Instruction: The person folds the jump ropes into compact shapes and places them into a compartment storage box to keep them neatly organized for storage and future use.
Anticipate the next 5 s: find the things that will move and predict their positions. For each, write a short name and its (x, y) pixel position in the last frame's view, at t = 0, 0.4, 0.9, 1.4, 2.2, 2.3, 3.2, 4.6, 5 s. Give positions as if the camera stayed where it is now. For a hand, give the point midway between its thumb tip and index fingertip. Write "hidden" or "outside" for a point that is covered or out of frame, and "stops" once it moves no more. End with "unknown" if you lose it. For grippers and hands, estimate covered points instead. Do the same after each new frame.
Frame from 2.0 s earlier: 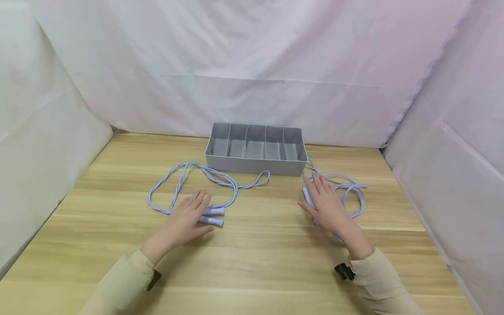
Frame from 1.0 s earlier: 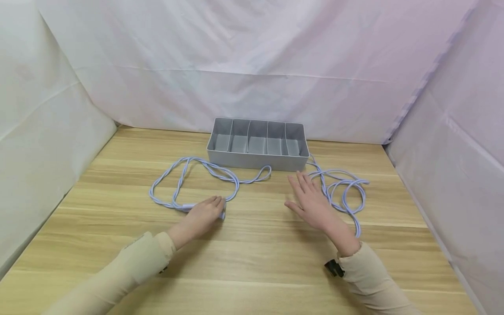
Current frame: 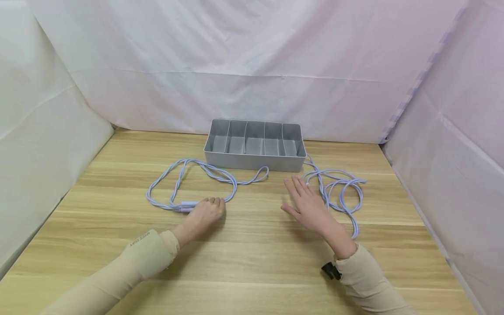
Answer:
light blue jump rope: (190, 206) (188, 205) (210, 178) (206, 176) (206, 181) (207, 184) (208, 195) (212, 190) (216, 196)
left hand: (215, 206) (213, 204) (216, 175) (210, 153) (197, 157) (197, 163) (193, 195) (193, 187) (200, 197)

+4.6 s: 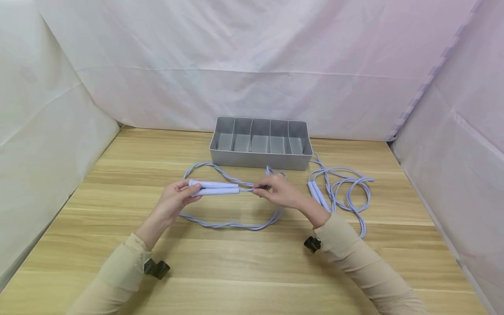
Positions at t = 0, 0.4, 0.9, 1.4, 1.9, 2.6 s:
light blue jump rope: (218, 189) (222, 195) (222, 200) (224, 198) (223, 198) (226, 191)
left hand: (199, 186) (205, 196) (211, 200) (215, 205) (215, 209) (218, 208)
right hand: (253, 194) (256, 189) (254, 189) (253, 183) (253, 180) (254, 164)

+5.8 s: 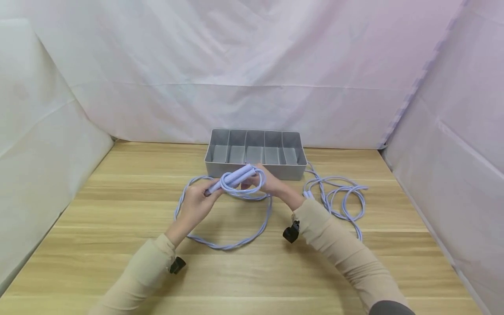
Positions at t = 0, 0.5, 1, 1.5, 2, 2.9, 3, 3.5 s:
light blue jump rope: (235, 179) (231, 165) (217, 156) (208, 154) (208, 155) (225, 170) (226, 172) (235, 185)
left hand: (223, 186) (221, 175) (210, 166) (201, 162) (200, 162) (209, 177) (211, 178) (219, 186)
right hand: (238, 179) (234, 175) (235, 179) (241, 178) (240, 184) (248, 182) (249, 181) (252, 175)

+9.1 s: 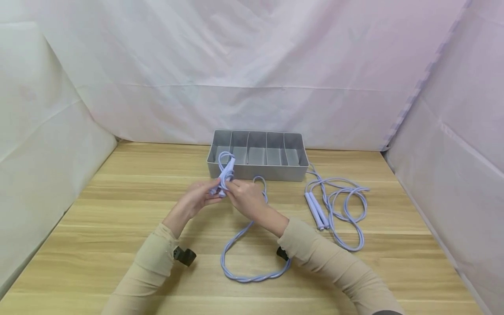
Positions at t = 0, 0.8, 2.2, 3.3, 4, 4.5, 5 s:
light blue jump rope: (225, 177) (226, 178) (241, 193) (238, 175) (223, 164) (218, 153) (220, 147)
left hand: (220, 185) (222, 192) (227, 202) (233, 185) (218, 174) (213, 163) (215, 156)
right hand: (225, 189) (232, 189) (237, 184) (230, 168) (234, 176) (240, 169) (241, 136)

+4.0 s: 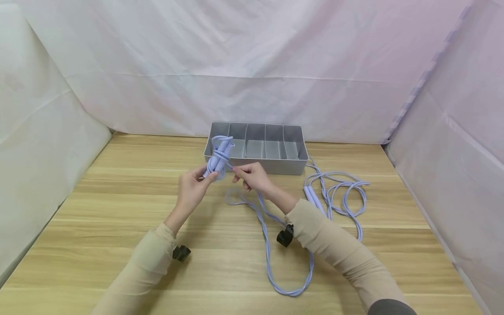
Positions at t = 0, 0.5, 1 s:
light blue jump rope: (220, 158) (215, 147) (217, 141)
left hand: (215, 169) (210, 157) (211, 150)
right hand: (232, 171) (237, 163) (238, 130)

